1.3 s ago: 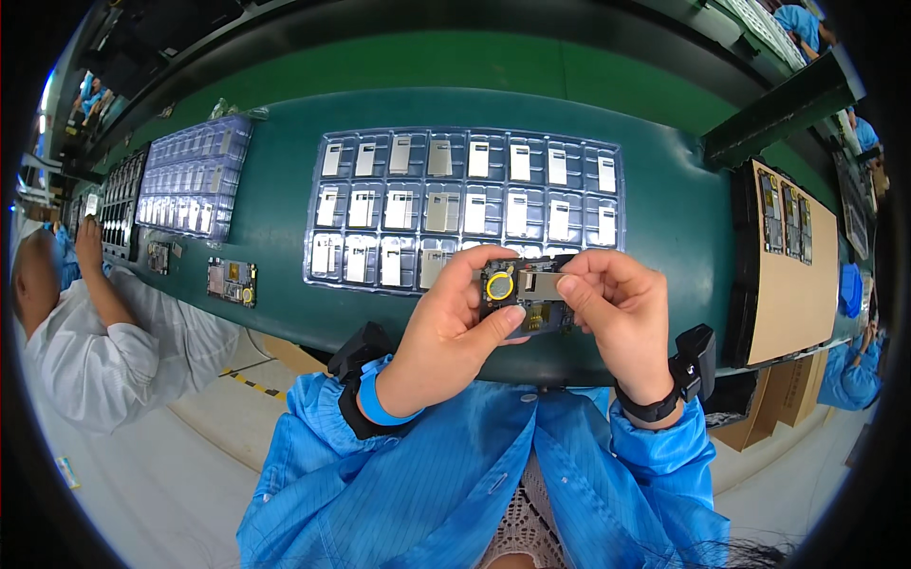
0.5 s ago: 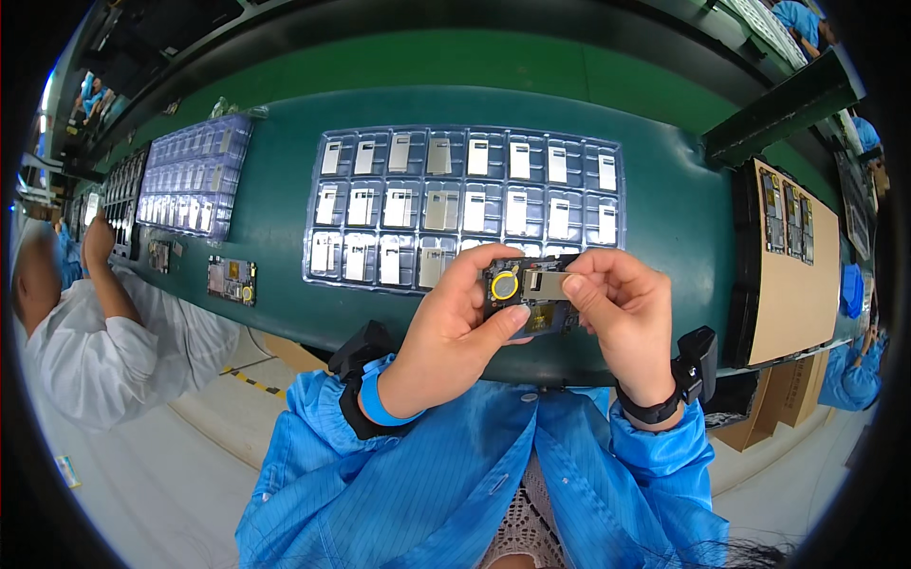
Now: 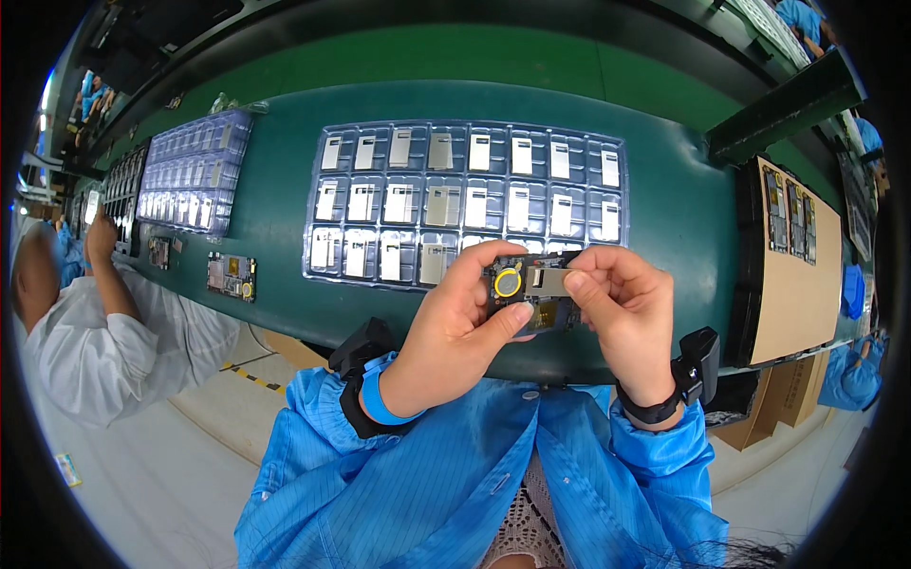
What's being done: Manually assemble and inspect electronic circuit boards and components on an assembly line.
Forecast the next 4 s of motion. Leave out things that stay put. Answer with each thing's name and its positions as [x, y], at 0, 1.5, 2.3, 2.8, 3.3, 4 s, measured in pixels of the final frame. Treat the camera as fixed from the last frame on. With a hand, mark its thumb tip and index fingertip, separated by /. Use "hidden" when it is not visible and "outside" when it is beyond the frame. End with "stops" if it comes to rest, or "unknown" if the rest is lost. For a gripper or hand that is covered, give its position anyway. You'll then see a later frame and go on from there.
circuit board with yellow ring: [548, 292] [553, 283] [553, 288] [554, 289] [553, 299] [620, 321]
small metal shield cover: [548, 282] [544, 281] [548, 282] [548, 281] [547, 291] [581, 292]
left hand: [527, 309]/[522, 248] [519, 298]/[508, 257] [524, 294]/[512, 252] [524, 290]/[512, 250] [525, 288]/[513, 254] [550, 282]/[548, 245]
right hand: [570, 278]/[570, 272] [570, 276]/[585, 284] [576, 275]/[587, 272] [599, 251]/[633, 230] [572, 285]/[599, 268] [631, 300]/[633, 276]

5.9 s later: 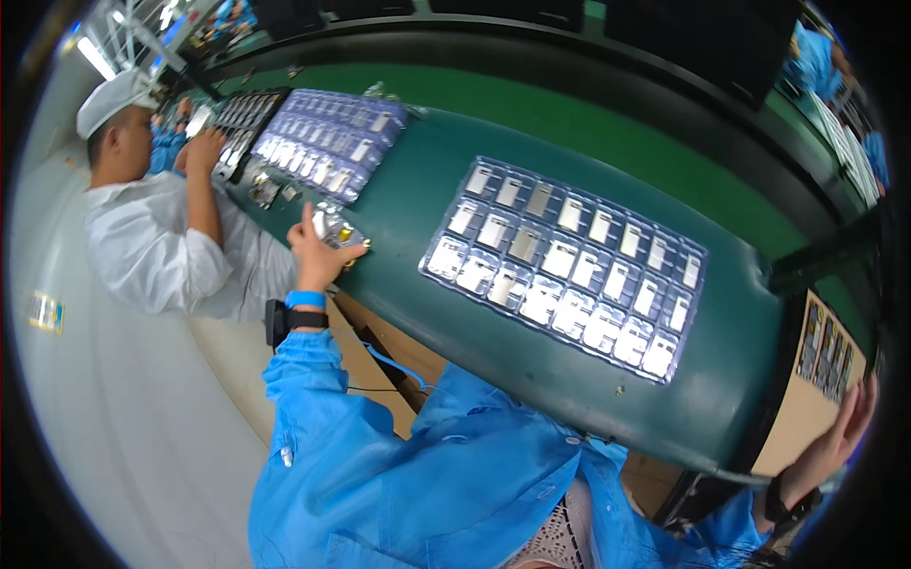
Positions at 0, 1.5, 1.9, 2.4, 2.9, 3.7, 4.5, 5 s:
circuit board with yellow ring: [339, 232] [542, 273] [591, 310] [624, 333] [622, 337] [627, 334] [636, 346] [628, 351]
small metal shield cover: hidden [619, 230] [636, 309] [620, 331] [617, 334] [613, 339] [617, 344] [616, 347]
left hand: [360, 249]/[306, 203] [517, 278]/[506, 231] [567, 327]/[562, 269] [598, 354]/[603, 294] [599, 358]/[604, 300] [594, 343]/[592, 310] stops
right hand: [857, 399]/[866, 376] [614, 239]/[630, 239] [656, 313]/[654, 304] [640, 337]/[640, 328] unknown

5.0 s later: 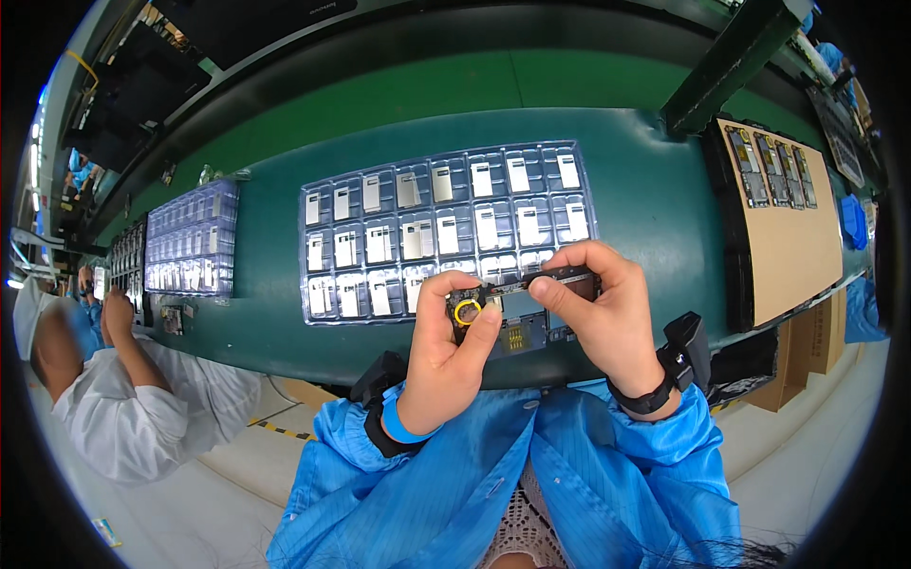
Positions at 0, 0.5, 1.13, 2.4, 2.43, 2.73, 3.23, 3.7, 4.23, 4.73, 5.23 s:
circuit board with yellow ring: [521, 310] [523, 308] [516, 313] [508, 273] [513, 271] [507, 278] [514, 300] stops
small metal shield cover: [517, 303] [519, 298] [515, 297] [505, 282] [508, 283] [505, 286] [510, 294] [514, 303] [509, 296] [510, 295] [530, 283]
left hand: [493, 312]/[474, 283] [491, 303]/[477, 276] [490, 295]/[484, 272] [486, 305]/[460, 280] [489, 303]/[464, 279] [486, 306]/[465, 280] [484, 309]/[475, 273] [479, 303]/[486, 276] [472, 291]/[485, 267] [479, 291]/[487, 269] [472, 285]/[485, 268]
right hand: [538, 289]/[546, 272] [544, 280]/[552, 259] [553, 304]/[555, 286] [517, 303]/[524, 276] [512, 309]/[517, 282] [530, 292]/[538, 268] [534, 306]/[536, 286] [528, 310]/[521, 289] [517, 314]/[514, 291] [521, 307]/[526, 294] [530, 300]/[537, 291]

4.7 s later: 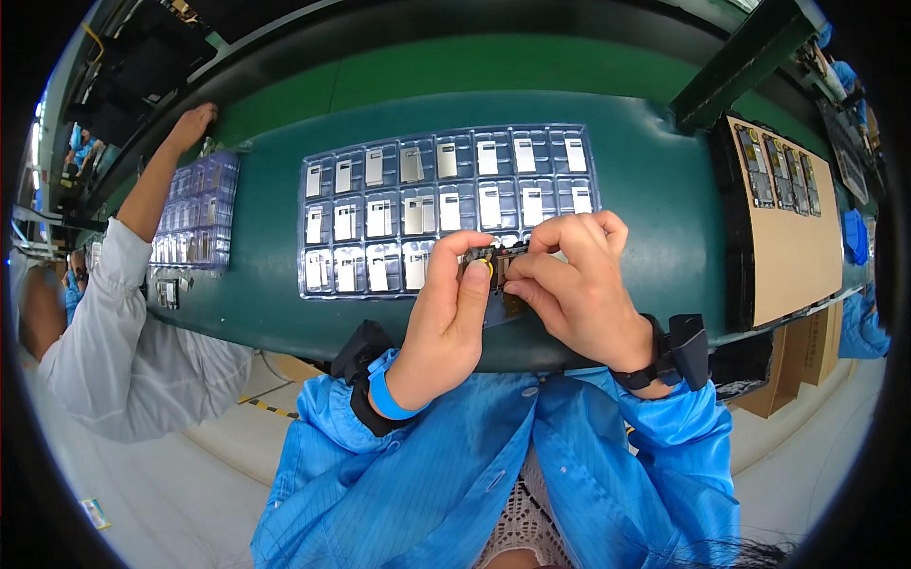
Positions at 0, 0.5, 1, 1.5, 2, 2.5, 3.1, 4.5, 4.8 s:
small metal shield cover: [510, 273] [531, 262] [580, 251] [536, 266] stops
left hand: [478, 267]/[488, 246] [471, 261]/[485, 245] [467, 263]/[477, 241] [472, 264]/[489, 245] [479, 266]/[503, 257] [480, 270]/[500, 250] [485, 268]/[506, 252] stops
right hand: [521, 286]/[526, 273] [530, 280]/[538, 271] [588, 262]/[589, 214] [560, 267]/[559, 255] stops

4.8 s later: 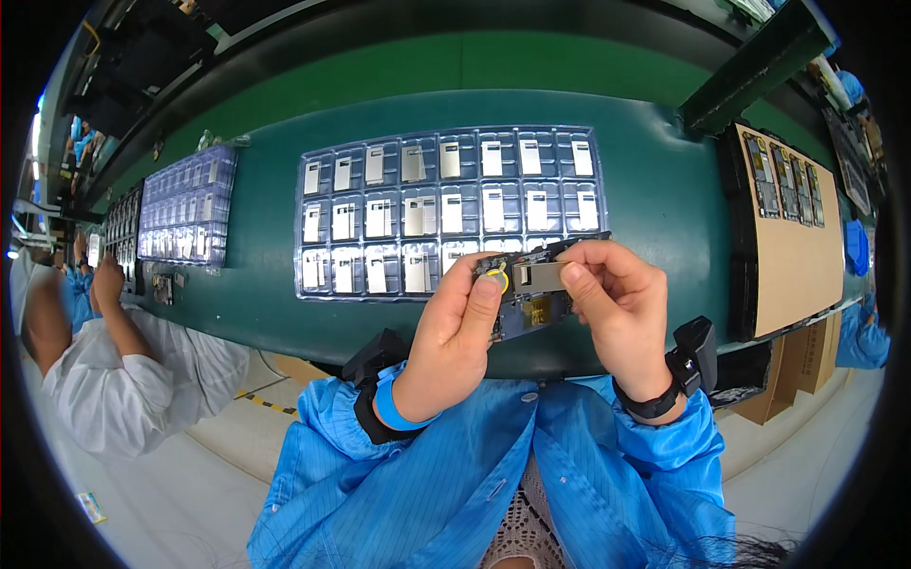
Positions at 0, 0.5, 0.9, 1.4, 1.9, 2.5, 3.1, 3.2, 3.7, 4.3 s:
circuit board with yellow ring: [541, 287] [540, 290] [539, 285] [536, 290] [534, 296] [534, 310] [547, 302] [552, 298] [608, 309] [821, 208]
small metal shield cover: [539, 277] [539, 279] [532, 285] [530, 293] [526, 295] [528, 304] [542, 290] [546, 288] [608, 296] [826, 205]
left hand: [489, 276]/[512, 261] [489, 276]/[512, 262] [514, 292]/[505, 271] [511, 293]/[500, 283] [507, 292]/[499, 288] [510, 296]/[500, 299] [525, 290]/[515, 278] [530, 289]/[519, 277] [582, 288]/[576, 247] [423, 233]/[411, 223]
right hand: [566, 271]/[564, 263] [564, 270]/[562, 264] [562, 275]/[568, 267] [559, 284]/[570, 276] [554, 287]/[568, 281] [549, 297]/[569, 264] [562, 295]/[578, 267] [566, 291]/[582, 264] [649, 290]/[654, 279] [831, 217]/[831, 217]

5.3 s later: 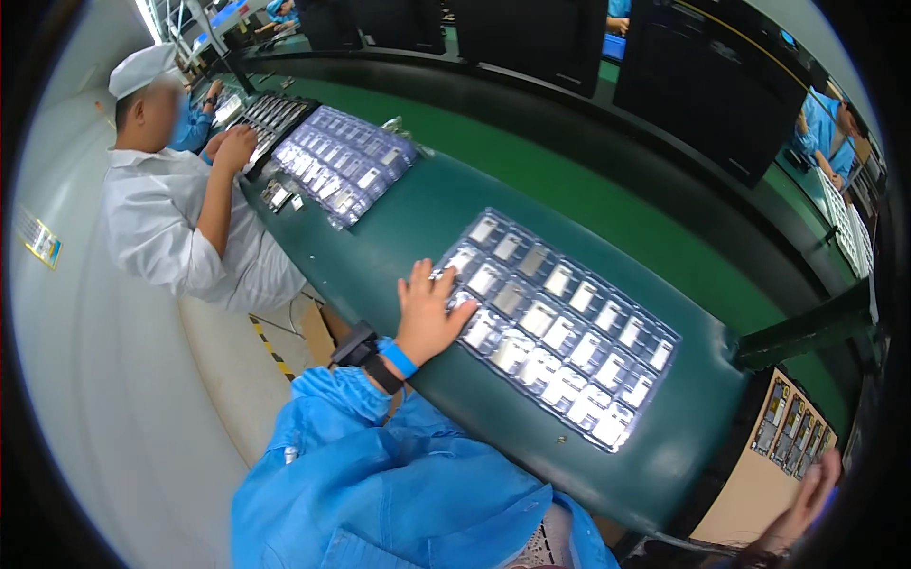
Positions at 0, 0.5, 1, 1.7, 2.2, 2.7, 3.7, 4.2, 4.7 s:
bin with black liner: hidden hidden hidden hidden hidden hidden [677, 550] [658, 565] outside
left hand: [467, 306]/[447, 271] [465, 295]/[454, 264] [391, 247]/[394, 234] [448, 353]/[437, 321] [452, 391]/[445, 365] [396, 397]/[394, 394] [488, 390]/[479, 387] [403, 417]/[397, 419] [457, 313]/[451, 288]

